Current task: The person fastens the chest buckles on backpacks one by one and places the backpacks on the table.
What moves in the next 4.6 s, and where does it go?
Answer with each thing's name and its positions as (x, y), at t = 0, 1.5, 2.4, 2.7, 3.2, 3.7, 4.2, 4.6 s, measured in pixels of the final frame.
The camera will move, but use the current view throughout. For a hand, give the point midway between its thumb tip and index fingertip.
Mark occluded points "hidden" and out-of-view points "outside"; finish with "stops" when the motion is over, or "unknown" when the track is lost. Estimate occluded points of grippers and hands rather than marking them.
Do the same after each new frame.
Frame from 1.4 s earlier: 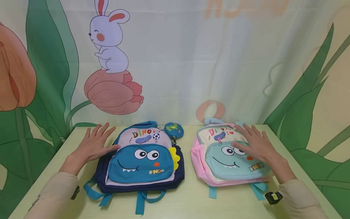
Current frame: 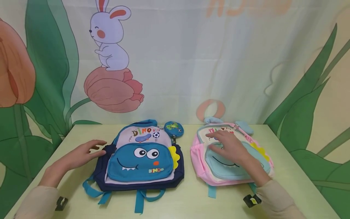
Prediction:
left hand: (112, 144) (107, 149) (111, 150) (111, 150) (110, 149) (109, 145) (108, 140) (108, 135)
right hand: (205, 138) (175, 152) (172, 156) stops

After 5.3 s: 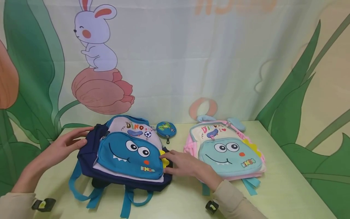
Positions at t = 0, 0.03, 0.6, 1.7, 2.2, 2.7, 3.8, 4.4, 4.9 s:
navy and teal dinosaur backpack: (127, 153) (127, 153) (125, 151) (123, 148) (123, 147) (123, 145) (127, 145) (131, 146) (136, 146)
left hand: (97, 132) (97, 132) (95, 128) (102, 124) (109, 119) (113, 116) (128, 112) (134, 113) (142, 113)
right hand: (162, 160) (161, 160) (157, 165) (153, 165) (150, 166) (148, 166) (144, 166) (158, 144) (165, 133)

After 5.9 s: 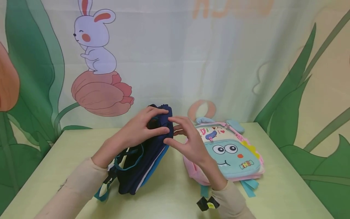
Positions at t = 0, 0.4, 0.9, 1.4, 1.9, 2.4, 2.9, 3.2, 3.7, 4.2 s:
navy and teal dinosaur backpack: (145, 149) (148, 150) (151, 150) (155, 150) (156, 151) (154, 153) (153, 155) (149, 158) (148, 159) (146, 159)
left hand: (169, 120) (170, 122) (167, 128) (146, 130) (137, 140) (131, 147) (133, 152) (132, 153) (131, 156) (130, 158)
right hand: (168, 128) (171, 128) (177, 127) (181, 128) (185, 129) (186, 132) (187, 138) (186, 147) (185, 155) (184, 159)

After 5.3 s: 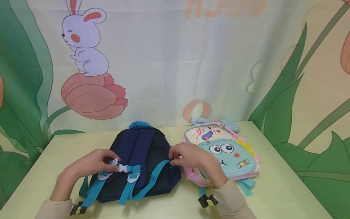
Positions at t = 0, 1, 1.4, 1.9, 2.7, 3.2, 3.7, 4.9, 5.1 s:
right hand: (171, 157) (156, 153) (151, 155) (144, 159) (133, 165) (131, 168) (130, 169) (135, 159) (136, 158)

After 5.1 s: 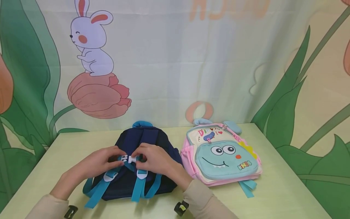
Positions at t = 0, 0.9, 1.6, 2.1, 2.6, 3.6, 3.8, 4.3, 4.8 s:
left hand: (130, 156) (133, 153) (135, 155) (134, 152) (136, 150) (144, 154) (149, 154) (161, 155) (172, 154)
right hand: (138, 156) (140, 153) (140, 153) (139, 153) (139, 152) (154, 149) (159, 147) (173, 144) (184, 142)

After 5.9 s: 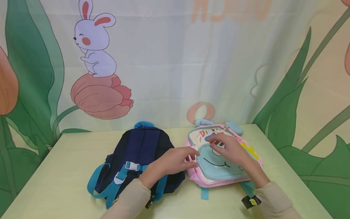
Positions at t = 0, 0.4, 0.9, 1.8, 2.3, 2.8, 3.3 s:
left hand: (196, 157) (204, 157) (214, 154) (206, 156) (206, 157) (206, 158) (207, 160)
right hand: (206, 141) (215, 141) (223, 142) (239, 144) (244, 146) (242, 148) (246, 148)

